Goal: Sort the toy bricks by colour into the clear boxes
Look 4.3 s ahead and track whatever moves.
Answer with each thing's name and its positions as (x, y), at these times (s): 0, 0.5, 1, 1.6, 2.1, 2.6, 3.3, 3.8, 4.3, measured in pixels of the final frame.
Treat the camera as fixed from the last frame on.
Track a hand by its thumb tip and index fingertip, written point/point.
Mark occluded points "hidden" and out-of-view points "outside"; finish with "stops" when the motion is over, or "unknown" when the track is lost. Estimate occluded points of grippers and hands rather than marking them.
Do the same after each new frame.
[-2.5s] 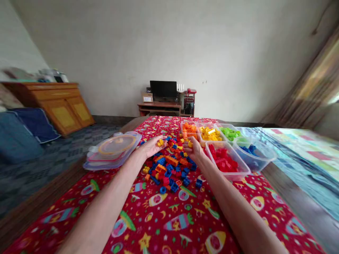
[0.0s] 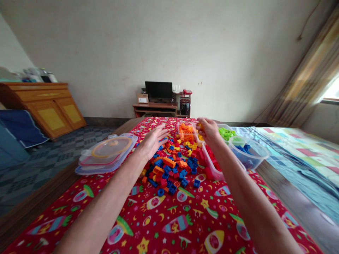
left hand: (163, 127)/(166, 124) (168, 132)/(170, 128) (172, 135)/(174, 132) (172, 136)/(174, 135) (163, 138)/(167, 138) unknown
right hand: (193, 120)/(197, 124) (203, 122)/(206, 125) (202, 133)/(200, 133) (200, 131)/(196, 131) (185, 152)/(182, 153) (181, 146)/(176, 147) (175, 154)/(170, 153) (176, 153)/(170, 149) (172, 161)/(165, 161)

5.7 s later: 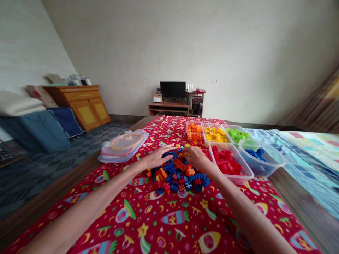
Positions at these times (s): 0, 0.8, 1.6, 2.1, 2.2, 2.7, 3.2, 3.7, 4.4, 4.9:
long orange brick: (180, 164) (180, 164) (191, 143) (191, 144) (190, 144) (190, 145) (185, 148) (178, 151) (202, 131) hidden
orange brick: (162, 174) (162, 174) hidden hidden hidden (169, 155) (170, 152) (174, 152) (196, 134) hidden
left hand: (174, 157)/(177, 149) (168, 154)/(173, 153) (163, 177)/(164, 172) (163, 161)/(168, 159) (166, 165)/(172, 160) (169, 159)/(173, 152) (170, 150)/(174, 146) (171, 150)/(177, 144) (164, 150)/(170, 149) (163, 151)/(170, 149)
right hand: (186, 154)/(182, 153) (188, 152)/(183, 149) (189, 148)/(185, 146) (185, 159)/(180, 153) (185, 159)/(181, 156) (180, 147)/(179, 149) (174, 149)/(174, 150) (169, 156)/(174, 150) (193, 134)/(195, 135) (194, 119)/(197, 117)

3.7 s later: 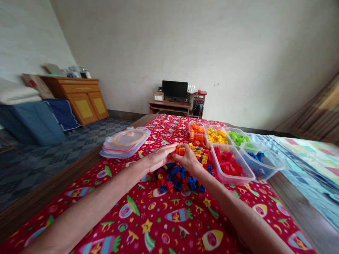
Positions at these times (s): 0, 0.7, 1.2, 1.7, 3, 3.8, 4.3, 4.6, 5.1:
long orange brick: (181, 150) (205, 131) hidden hidden hidden hidden hidden hidden hidden
orange brick: (179, 150) (201, 134) hidden hidden hidden hidden hidden hidden hidden
left hand: (176, 148)/(182, 143) (168, 148)/(173, 148) (167, 149)/(173, 148) (168, 151)/(173, 150) (167, 152)/(173, 152) (167, 151)/(173, 148) stops
right hand: (173, 154)/(178, 148) (198, 134)/(200, 135) (198, 120)/(200, 118) (192, 138)/(190, 139) unknown

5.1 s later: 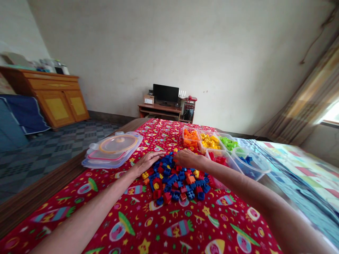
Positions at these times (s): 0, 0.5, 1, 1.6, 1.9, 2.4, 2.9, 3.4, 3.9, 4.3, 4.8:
right hand: (176, 162)/(177, 162) (188, 138)/(189, 139) (193, 137)/(192, 141) (168, 166)/(164, 159) (181, 156)/(179, 150) (186, 160)/(180, 156) (191, 147)/(189, 146) (194, 156)/(190, 154) (189, 158)/(187, 157) (191, 142)/(193, 147) (195, 161)/(192, 162)

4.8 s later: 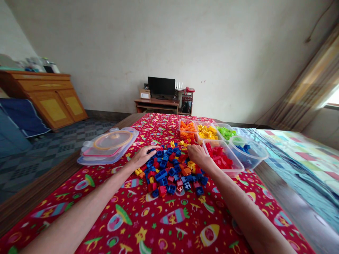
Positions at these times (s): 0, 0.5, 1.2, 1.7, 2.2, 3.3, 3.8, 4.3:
right hand: (191, 153)/(188, 154) (197, 124)/(191, 129) (184, 147)/(182, 147) (183, 152)/(185, 153) (203, 126)/(206, 126) (188, 146)/(184, 146) unknown

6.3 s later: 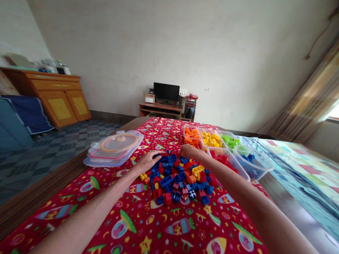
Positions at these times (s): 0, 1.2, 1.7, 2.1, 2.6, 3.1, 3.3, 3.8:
right hand: (182, 155)/(182, 155) (199, 139)/(199, 142) (190, 148)/(187, 149) (195, 156)/(191, 158) (201, 153)/(195, 153) (199, 156)/(193, 157) (193, 161)/(191, 159) (191, 152)/(191, 157)

